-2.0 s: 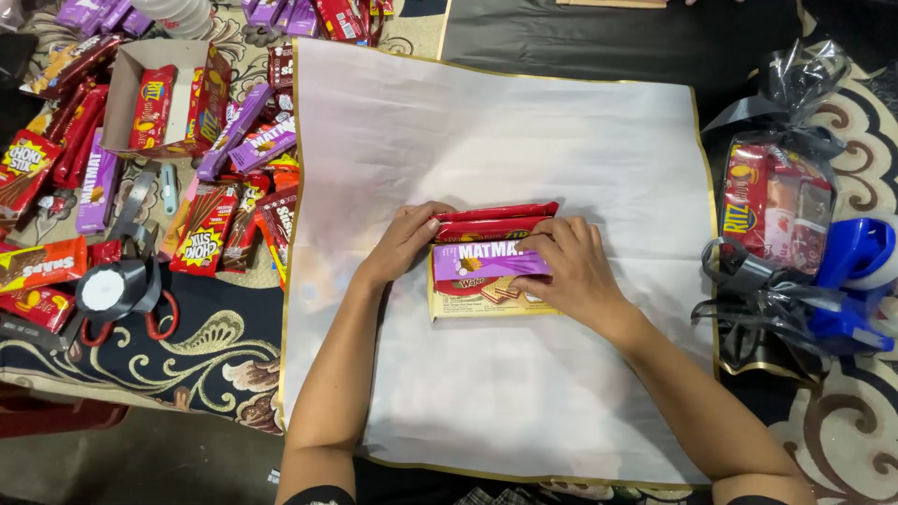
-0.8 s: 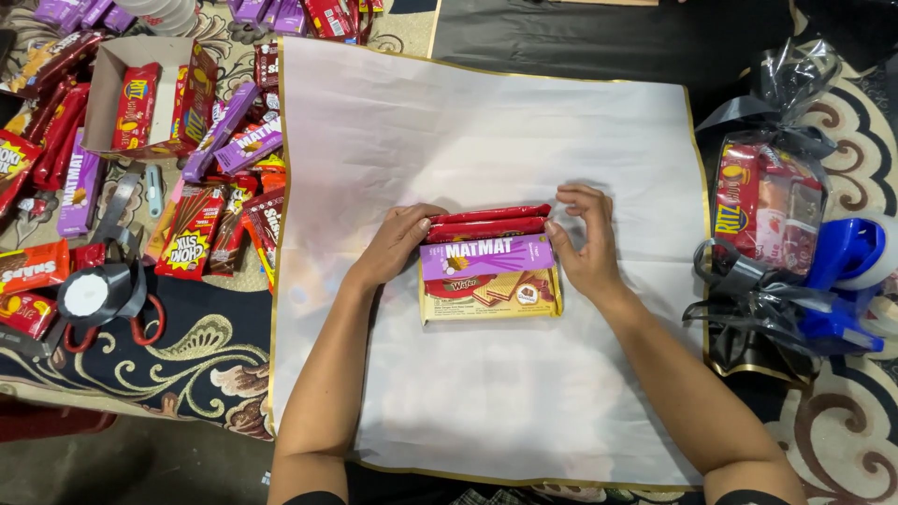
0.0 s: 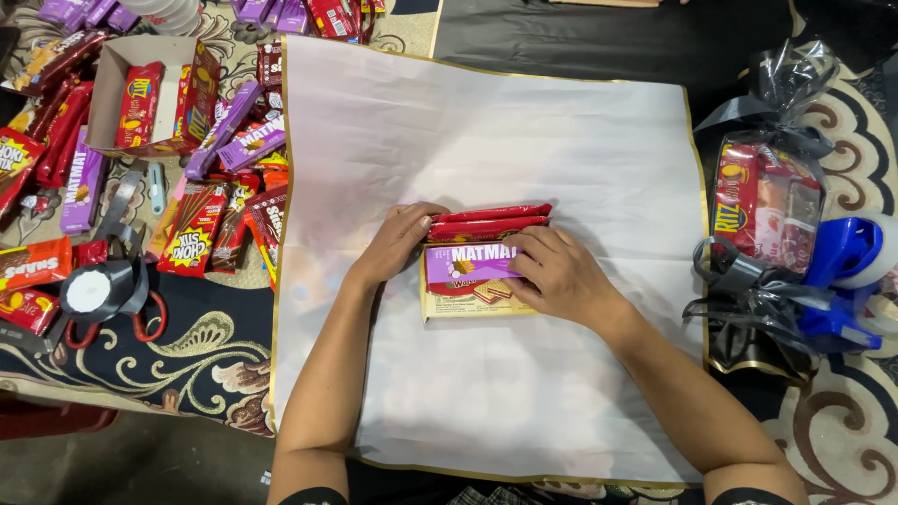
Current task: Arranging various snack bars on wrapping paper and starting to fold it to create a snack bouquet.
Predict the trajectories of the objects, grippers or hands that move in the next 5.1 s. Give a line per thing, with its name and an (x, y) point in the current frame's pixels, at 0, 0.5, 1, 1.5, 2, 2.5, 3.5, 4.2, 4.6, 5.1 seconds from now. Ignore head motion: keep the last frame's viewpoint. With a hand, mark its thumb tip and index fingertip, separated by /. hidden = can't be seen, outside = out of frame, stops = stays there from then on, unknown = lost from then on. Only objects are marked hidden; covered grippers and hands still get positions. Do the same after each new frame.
purple Matmat bar: (484, 262) (576, 173) (599, 198) stops
red Ritz packet: (488, 227) (489, 230) (488, 229) (488, 229) (488, 228) (505, 205) (510, 199) (504, 212) (500, 219) (497, 221)
red Ritz packet: (490, 213) (490, 214) (490, 215) (490, 216) (488, 217) (510, 185) (516, 172) (507, 191) (502, 198) (499, 201)
Apilo wafer pack: (488, 289) (488, 289) (488, 289) (488, 289) (488, 289) (492, 278) (493, 265) (491, 264) (498, 265) (498, 269)
left hand: (426, 216)/(452, 215) (426, 217)/(452, 215) (426, 217)/(452, 215) (428, 217)/(451, 215) (436, 228)/(452, 217) (451, 276)/(439, 198) (453, 249)/(446, 230) (439, 248)/(421, 245) (445, 263)/(428, 239) (443, 263)/(426, 219)
right hand: (502, 276)/(515, 267) (580, 208)/(601, 196) (532, 232)/(552, 183) (528, 227)/(532, 201) (528, 230)/(533, 203) (552, 213)/(565, 193) (555, 211)/(572, 193) (548, 216)/(560, 196) (546, 218)/(554, 201) (542, 222)/(549, 203)

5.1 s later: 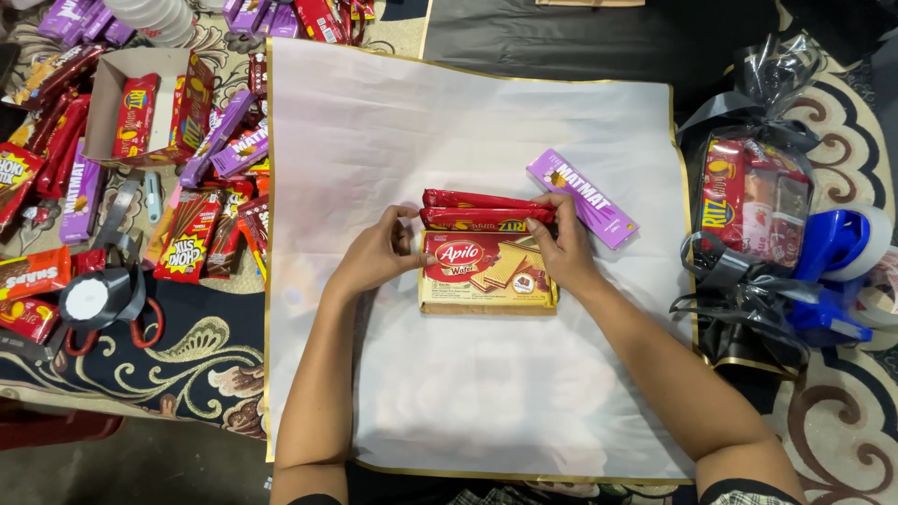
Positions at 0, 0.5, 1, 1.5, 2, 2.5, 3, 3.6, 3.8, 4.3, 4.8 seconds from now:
red Ritz packet: (485, 220) (486, 219) (499, 204) (477, 194) stops
red Ritz packet: (487, 201) (486, 201) (505, 168) stops
left hand: (432, 263)/(416, 220) (435, 243)/(419, 195) (401, 215)/(408, 184) (406, 216)/(412, 207) (407, 218)/(416, 207) (418, 222)/(425, 212) (440, 243)/(434, 222) (441, 242)/(439, 221) (441, 242)/(438, 221) (441, 246)/(436, 231) (442, 249)/(434, 231)
right hand: (530, 221)/(537, 202) (527, 226)/(531, 202) (542, 208)/(553, 184) (468, 331)/(471, 285) (465, 306)/(463, 277) (478, 297)/(476, 265) (545, 211)/(547, 220) (525, 227)/(535, 221) stops

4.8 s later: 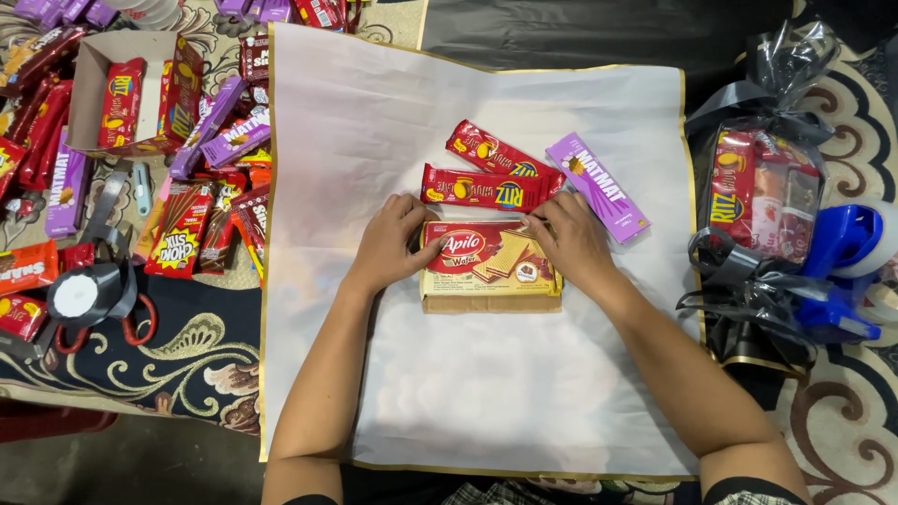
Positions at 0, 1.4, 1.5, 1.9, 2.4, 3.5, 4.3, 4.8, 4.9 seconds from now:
red Ritz packet: (485, 189) (485, 189) (485, 189) (485, 189) (485, 189) (485, 189) (491, 183) (495, 243) (492, 255)
left hand: (444, 244)/(436, 226) (441, 233)/(437, 215) (441, 229)/(439, 208) (415, 207)/(432, 199) (432, 222)/(432, 207) (429, 218)/(431, 198) (442, 241)/(440, 212) (468, 255)/(458, 204) (467, 262)/(463, 215)
right hand: (528, 220)/(537, 218) (511, 244)/(518, 225) (514, 240)/(519, 223) (505, 251)/(513, 229) (483, 323)/(473, 272) (517, 233)/(515, 214) (540, 186)/(549, 176) (493, 299)/(502, 281) (493, 313)/(496, 297)

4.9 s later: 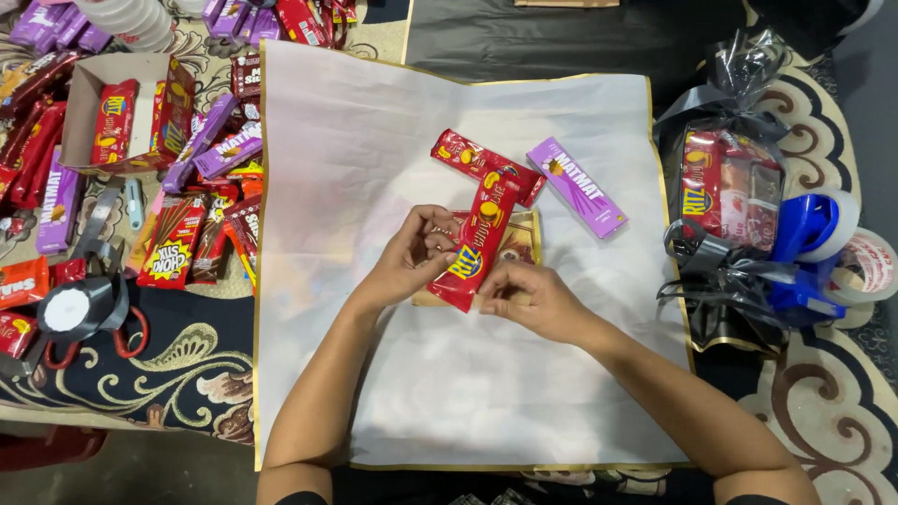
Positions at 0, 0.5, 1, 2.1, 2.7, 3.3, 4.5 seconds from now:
purple Matmat bar: (577, 187) (577, 187) (577, 187) (577, 187) (574, 182) (467, 301) (478, 292)
red Ritz packet: (476, 245) (476, 304) (477, 289) (477, 287) (494, 321) stops
left hand: (454, 261)/(449, 215) (449, 279)/(473, 272) (450, 253)/(463, 247) (451, 252)/(448, 209) (453, 251)/(447, 206) (436, 230)/(433, 207) (439, 232)/(446, 213)
right hand: (482, 309)/(484, 294) (528, 290)/(531, 265) (517, 288)/(517, 282) (485, 311)/(484, 287) (566, 232)/(586, 207) (503, 318)/(503, 298) (516, 313)/(515, 297)

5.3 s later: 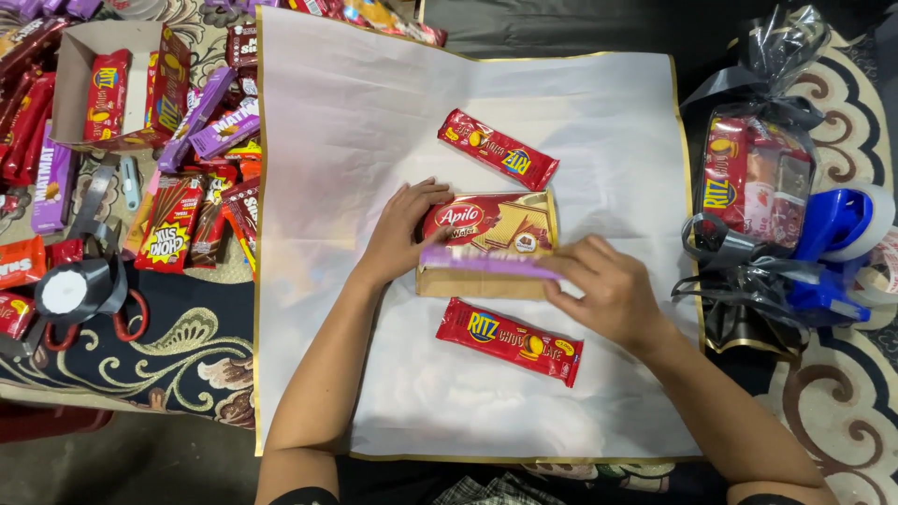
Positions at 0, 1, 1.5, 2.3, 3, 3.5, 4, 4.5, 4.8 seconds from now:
purple Matmat bar: (491, 262) (588, 185) stops
red Ritz packet: (509, 342) (492, 344) (568, 223) (568, 185) stops
white gold-edged wrapping paper: (478, 248) (484, 264) (491, 269) (488, 260) stops
left hand: (455, 231)/(453, 200) (355, 176)/(336, 143) (445, 214)/(464, 193) (438, 223)/(462, 196) (428, 212)/(449, 184) (437, 217)/(454, 189) (447, 226)/(447, 203) (420, 210)/(421, 189) (424, 210)/(426, 191)
right hand: (543, 274)/(538, 264) (489, 373)/(496, 327) (556, 235)/(576, 205) (492, 248)/(501, 240) (495, 245)/(506, 238) stops

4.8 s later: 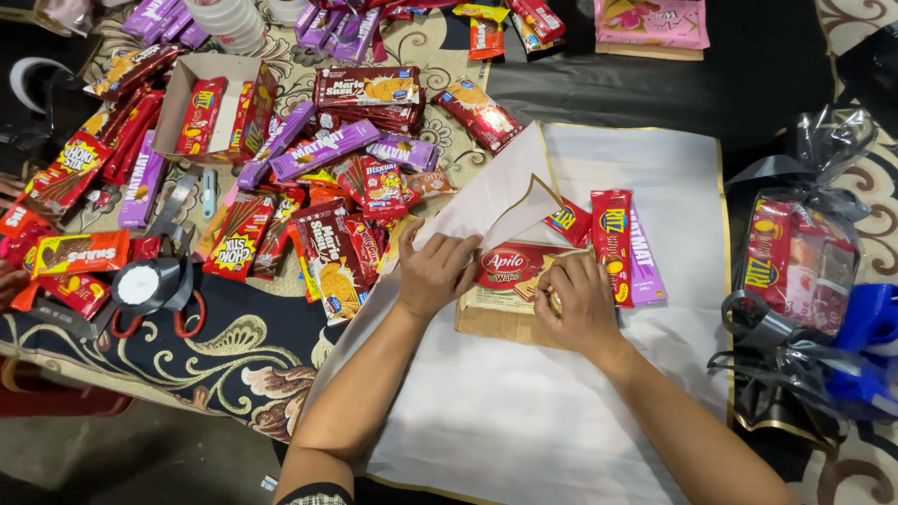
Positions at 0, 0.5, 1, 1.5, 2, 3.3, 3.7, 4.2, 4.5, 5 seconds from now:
small red Biskuat packet: (383, 189) (383, 189) (383, 189) hidden hidden hidden hidden (427, 186) (425, 188) (312, 182)
left hand: (474, 255)/(478, 237) (472, 250)/(476, 238) (470, 245)/(472, 231) (267, 214)/(239, 205) (292, 181)/(276, 168) (366, 177)/(352, 164) (345, 191)/(348, 177) (436, 219)/(424, 191) (434, 224)/(407, 167) (311, 194)/(264, 166)

